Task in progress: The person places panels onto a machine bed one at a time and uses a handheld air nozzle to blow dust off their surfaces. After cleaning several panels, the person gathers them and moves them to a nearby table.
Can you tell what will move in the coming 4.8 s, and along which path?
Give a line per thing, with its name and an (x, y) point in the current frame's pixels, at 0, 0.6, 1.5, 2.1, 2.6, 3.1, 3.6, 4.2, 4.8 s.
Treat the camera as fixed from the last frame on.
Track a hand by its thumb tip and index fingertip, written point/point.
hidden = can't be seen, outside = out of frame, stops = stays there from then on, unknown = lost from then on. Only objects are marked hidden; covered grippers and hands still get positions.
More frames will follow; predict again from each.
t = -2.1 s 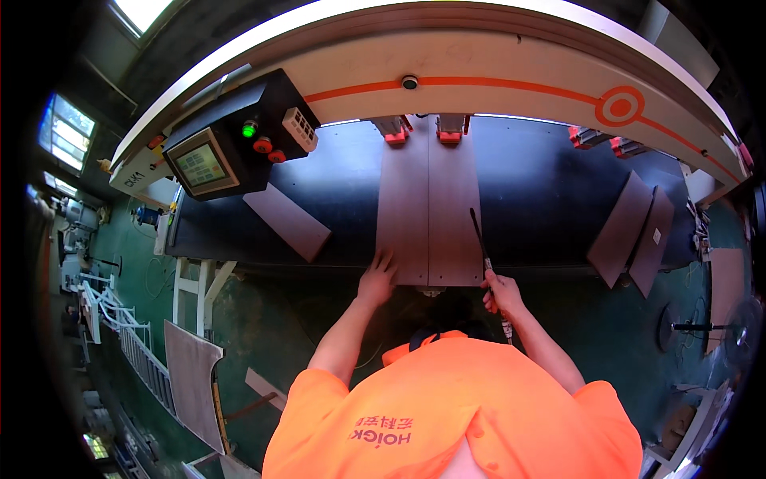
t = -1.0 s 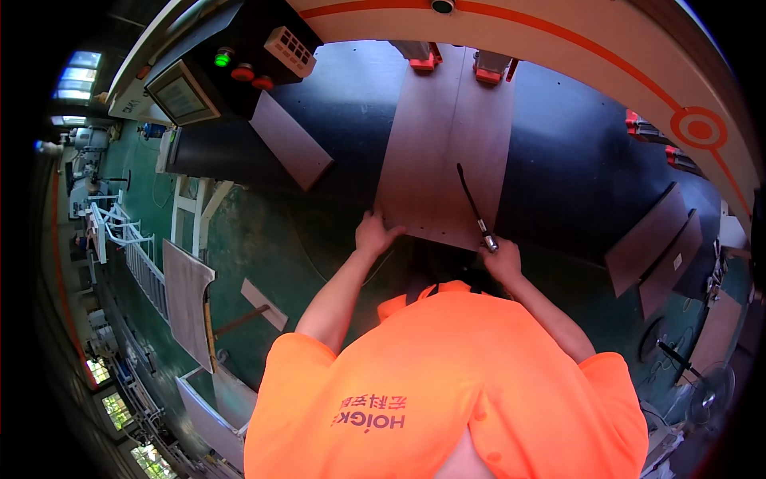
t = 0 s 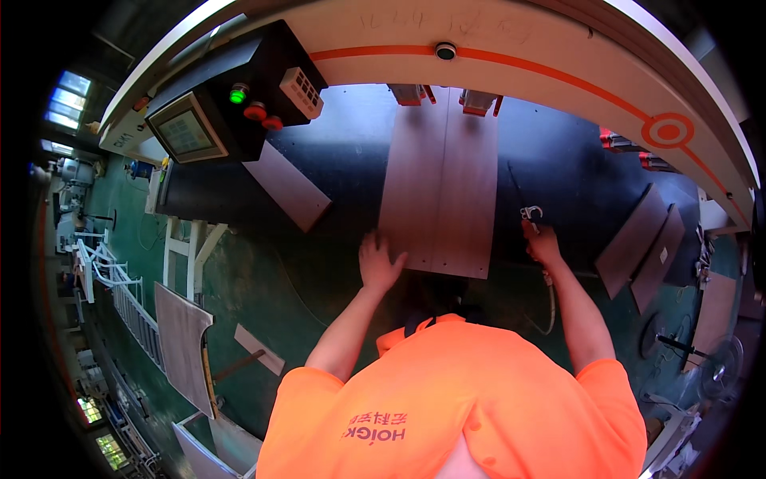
air nozzle gun with red trigger: (530, 220) (556, 200) stops
long brown panel with corner sticker: (413, 182) (389, 201) (389, 214) (406, 220) (408, 231) (438, 229) (439, 242) (478, 290) (481, 300)
long brown panel with white label: (470, 187) (472, 184) (491, 236) (456, 220) (453, 223) (429, 224) (411, 233) (421, 273) (425, 281)
brown drilled panel with white label: (631, 242) (631, 242) (631, 242) (631, 242) (631, 242) (631, 242) (631, 242) (642, 248) (592, 230)
left hand: (406, 256)/(388, 235) (364, 291)/(353, 283) (402, 294)/(396, 268) (398, 281)/(385, 271) (406, 281)/(398, 278) (422, 273)/(419, 271) (422, 274)/(413, 276) (446, 314)/(433, 319) (446, 323)/(432, 328)
right hand: (523, 224)/(527, 238) (482, 270)/(487, 268) (514, 358)/(525, 359) (451, 330)/(455, 304) (474, 292)/(484, 263) (465, 306)/(468, 274) (628, 288)/(631, 291) (611, 305)/(624, 293) (601, 273)/(598, 278)

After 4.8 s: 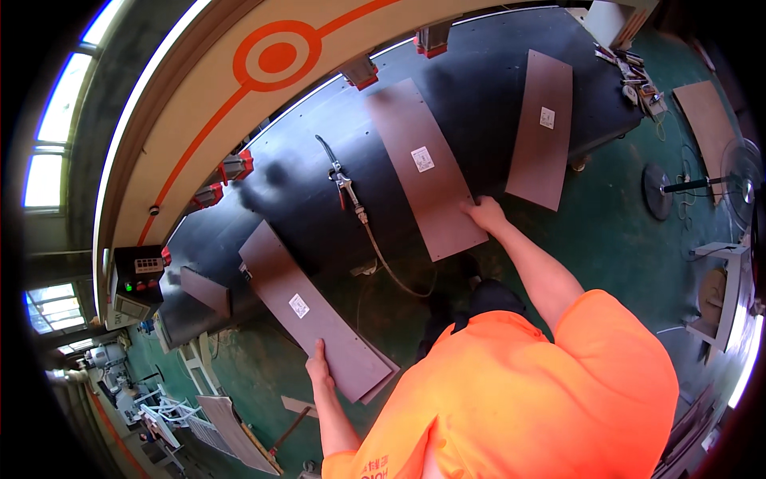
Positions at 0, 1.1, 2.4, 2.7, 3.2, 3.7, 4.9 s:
long brown panel with corner sticker: (299, 320) (307, 315) (457, 475) outside outside outside outside
long brown panel with white label: (305, 311) (312, 308) (454, 458) (434, 470) outside outside outside
brown drilled panel with white label: (425, 168) (537, 125) (260, 373) (280, 474) outside outside outside
brown panel with white label: (543, 127) (554, 177) hidden hidden hidden outside hidden
left hand: (321, 340)/(327, 345) (332, 336)/(337, 343) (450, 463)/(469, 461) (437, 476)/(449, 470) outside outside outside
right hand: (465, 202)/(477, 205) (559, 149)/(551, 160) (272, 388)/(274, 379) (278, 469)/(280, 467) outside outside outside

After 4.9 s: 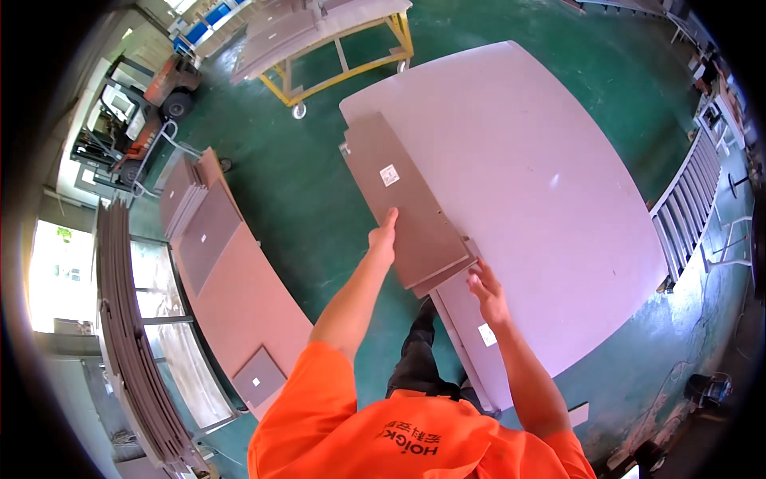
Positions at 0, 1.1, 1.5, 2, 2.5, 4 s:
long brown panel with corner sticker: (387, 206) (388, 178) (384, 174) hidden hidden hidden
long brown panel with white label: (399, 194) (393, 165) stops
left hand: (392, 209)/(395, 224) (419, 222)/(394, 216) (396, 196)/(379, 192) (378, 226)/(367, 223) (405, 374)/(412, 368) (330, 441)/(327, 438)
right hand: (475, 276)/(480, 264) (438, 216)/(449, 188) (434, 218)/(445, 192) (468, 251)/(491, 231) (486, 461)/(499, 461) (444, 446)/(450, 436)

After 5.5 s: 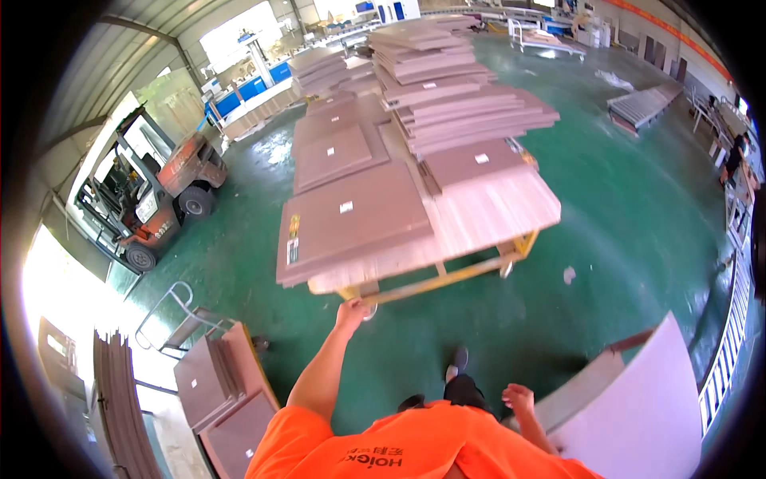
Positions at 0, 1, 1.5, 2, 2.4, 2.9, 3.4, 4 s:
brown labelled panel with two end holes: hidden (425, 88) (429, 134) (528, 272) outside hidden hidden hidden
pair of brown panels with picture sticker: hidden (416, 95) (425, 111) (555, 216) outside hidden hidden hidden
left hand: (373, 306)/(373, 308) (401, 106)/(403, 113) (405, 168)/(396, 168) (502, 255)/(524, 271) outside unknown
right hand: (512, 387)/(514, 382) (462, 181)/(468, 181) (431, 135)/(434, 143) (513, 306)/(538, 288) outside unknown

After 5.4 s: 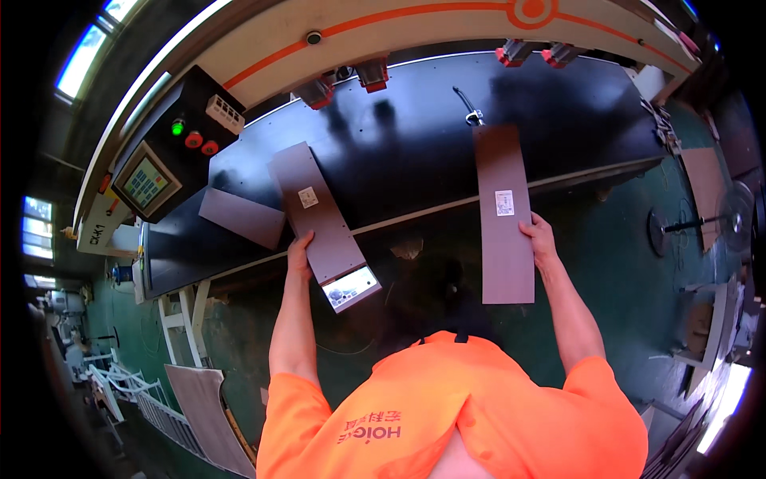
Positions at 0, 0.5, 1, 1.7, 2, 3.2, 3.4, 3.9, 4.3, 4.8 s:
short brown drilled panel: (243, 218) (240, 214) (254, 227) (264, 251) (336, 200) (345, 176) (352, 165) (358, 154) (350, 143) (345, 144)
brown labelled panel with two end holes: (505, 212) (426, 164) (424, 159) (415, 154) (415, 154) (417, 159) (409, 157) (402, 149) (391, 135) (389, 136)
pair of brown panels with picture sticker: (317, 222) (295, 194) stops
left hand: (313, 236)/(314, 233) (276, 225)/(257, 219) (254, 248)/(264, 213) (253, 243)/(270, 224) (333, 174)/(322, 182) (355, 213)/(346, 198) (386, 190)/(369, 174) (386, 228)/(377, 198) (378, 202)/(368, 177) (372, 202)/(363, 178)
right hand: (519, 226)/(517, 216) (446, 169)/(450, 150) (439, 229)/(442, 188) (368, 238)/(371, 202) (350, 232)/(349, 207) (448, 230)/(441, 193) (441, 229)/(433, 190) (430, 222)/(419, 183) (419, 195)/(407, 160) unknown

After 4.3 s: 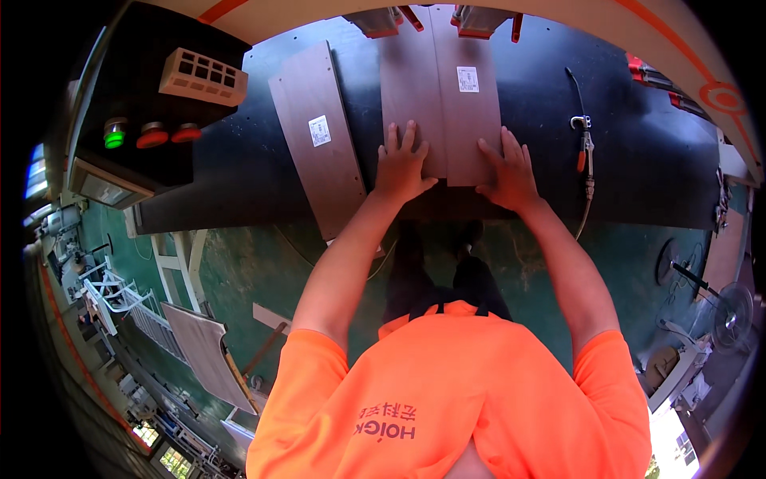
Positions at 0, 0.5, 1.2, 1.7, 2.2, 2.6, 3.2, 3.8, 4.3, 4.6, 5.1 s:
air nozzle gun with red trigger: (585, 139) (585, 139) (585, 139) (585, 139) (585, 139) (585, 139) (597, 140) (557, 81) (596, 122) (597, 117) (593, 121)
short brown drilled panel: (413, 93) (405, 94) (406, 97) (409, 99) (407, 95) (412, 117) (410, 132) (411, 130) (413, 129) (407, 117) (409, 110)
brown labelled panel with two end holes: (469, 93) (467, 93) (463, 93) (465, 95) (462, 95) (470, 118) (470, 134) (470, 134) (472, 128) (467, 117) (468, 107)
left hand: (433, 179)/(427, 143) (425, 177)/(420, 142) (426, 179)/(421, 144) (427, 180)/(423, 144) (423, 181)/(420, 146) (444, 210)/(426, 173) (458, 163)/(422, 136) (458, 156)/(424, 136) (459, 149)/(426, 131) (455, 136)/(421, 117) (425, 205)/(426, 163)

